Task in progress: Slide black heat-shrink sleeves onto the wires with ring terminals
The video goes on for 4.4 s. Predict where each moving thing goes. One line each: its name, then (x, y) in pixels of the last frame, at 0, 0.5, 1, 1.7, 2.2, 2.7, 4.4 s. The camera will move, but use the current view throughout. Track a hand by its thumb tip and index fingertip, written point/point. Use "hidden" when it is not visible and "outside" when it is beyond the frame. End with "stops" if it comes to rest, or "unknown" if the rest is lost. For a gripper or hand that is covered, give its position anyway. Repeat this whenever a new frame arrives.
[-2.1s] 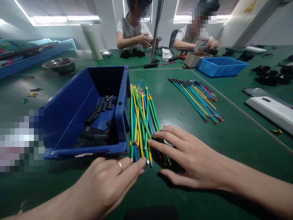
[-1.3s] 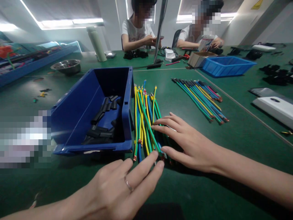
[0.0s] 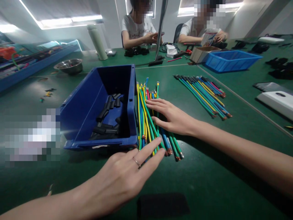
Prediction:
short red wire with ring terminal: (148, 95) (148, 95) (149, 100) (151, 99) (162, 102) (175, 100) (175, 110)
left hand: (143, 166)/(162, 153) (153, 170)/(159, 157) (152, 173)/(159, 162) (149, 169)/(159, 158) (147, 170)/(156, 159) (143, 173)/(156, 163) (116, 127)/(119, 137)
right hand: (153, 118)/(144, 105) (153, 118)/(147, 112) (152, 114)/(147, 106) (155, 106)/(148, 104) (169, 104)/(168, 96) (173, 104)/(170, 97) (171, 108)/(171, 118)

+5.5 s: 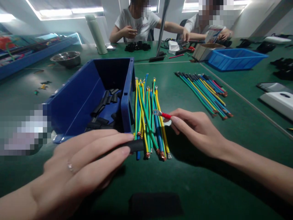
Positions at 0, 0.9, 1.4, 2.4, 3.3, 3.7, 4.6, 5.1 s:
short red wire with ring terminal: (168, 117) (165, 130) (163, 133) (161, 135) (161, 136) (170, 120) (161, 133) (159, 138)
black heat-shrink sleeve: hidden (145, 165) (144, 157) (144, 178) (143, 176) (140, 162) (132, 132) hidden
right hand: (171, 119)/(170, 129) (169, 134)/(164, 132) (168, 137)/(163, 136) (167, 138)/(162, 137) (167, 138)/(161, 137) (176, 125)/(168, 125) (171, 135)/(163, 130) (170, 140)/(162, 135)

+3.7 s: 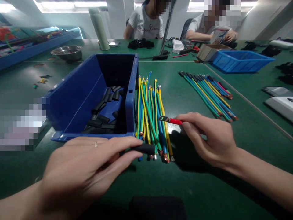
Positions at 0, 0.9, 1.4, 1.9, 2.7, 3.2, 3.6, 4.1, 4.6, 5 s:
short red wire with ring terminal: (176, 122) (166, 134) (164, 140) (161, 151) (166, 153) (169, 145) (170, 148) (168, 148) (163, 157) (159, 156)
black heat-shrink sleeve: (142, 164) (136, 132) hidden hidden (151, 155) (154, 146) (154, 149) (152, 148) (152, 157) (153, 157)
right hand: (182, 127)/(174, 126) (177, 137)/(169, 132) (176, 143)/(168, 137) (175, 152)/(164, 142) (174, 155)/(163, 147) (176, 146)/(166, 139) (176, 147)/(164, 141) (175, 152)/(162, 143) (172, 161)/(158, 151) (166, 157)/(159, 147)

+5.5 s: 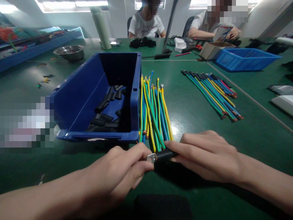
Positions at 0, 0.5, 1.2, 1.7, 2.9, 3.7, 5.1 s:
short red wire with ring terminal: (168, 155) hidden hidden (166, 160) (181, 109) (181, 91) (182, 77)
black heat-shrink sleeve: hidden hidden hidden hidden (177, 99) (177, 85) (179, 71)
left hand: (149, 160)/(148, 172) (152, 172)/(148, 170) (157, 182)/(146, 183) (157, 174)/(140, 179) (152, 161)/(151, 154) (153, 167)/(157, 156) (154, 172)/(160, 157)
right hand: (174, 155)/(169, 148) (175, 159)/(167, 153) (173, 166)/(165, 158) (175, 160)/(168, 153) (179, 127)/(179, 119) (185, 105)/(180, 103) (176, 92)/(180, 86)

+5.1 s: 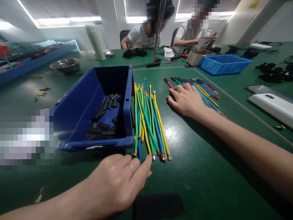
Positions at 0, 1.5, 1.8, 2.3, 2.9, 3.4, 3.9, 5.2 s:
short red wire with ring terminal: (170, 85) (177, 85) stops
black heat-shrink sleeve: (166, 80) (172, 80) stops
left hand: (149, 172)/(153, 159) (147, 170)/(152, 158) (147, 170)/(152, 159) (148, 170)/(152, 158) (148, 170)/(152, 159) (144, 169)/(153, 158) (146, 170)/(153, 159) (143, 172)/(152, 160)
right hand: (167, 97)/(170, 92) (158, 169)/(151, 135) (157, 164)/(160, 149) (166, 162)/(165, 160) (163, 162)/(161, 161) (165, 163)/(162, 164) (160, 162)/(163, 158) (166, 160)/(163, 154)

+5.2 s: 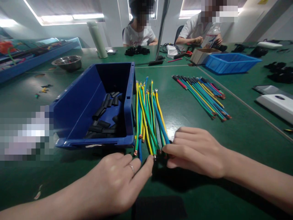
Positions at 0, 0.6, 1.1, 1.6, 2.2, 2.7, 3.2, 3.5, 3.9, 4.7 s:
blue wire with ring terminal: (162, 123) (163, 115) (172, 105) (233, 86) (194, 93) (175, 118) (173, 122) (171, 124) (171, 126) (170, 133)
black heat-shrink sleeve: hidden hidden hidden hidden hidden hidden hidden (105, 120) (108, 118) (129, 138)
left hand: (143, 172)/(153, 160) (146, 171)/(154, 159) (146, 172)/(154, 159) (146, 171)/(154, 158) (141, 177)/(156, 164) (119, 121)/(114, 129) (120, 124)/(113, 136) (119, 122)/(115, 121) (109, 123)/(114, 109) (133, 142)/(137, 137)
right hand: (168, 162)/(165, 155) (171, 126)/(163, 108) (173, 130)/(166, 111) (216, 86)/(211, 91) (193, 109)/(199, 120) (180, 125)/(181, 127) (179, 127)/(178, 129) (179, 129)/(178, 129) (180, 130)/(178, 131) (181, 136)/(180, 134)

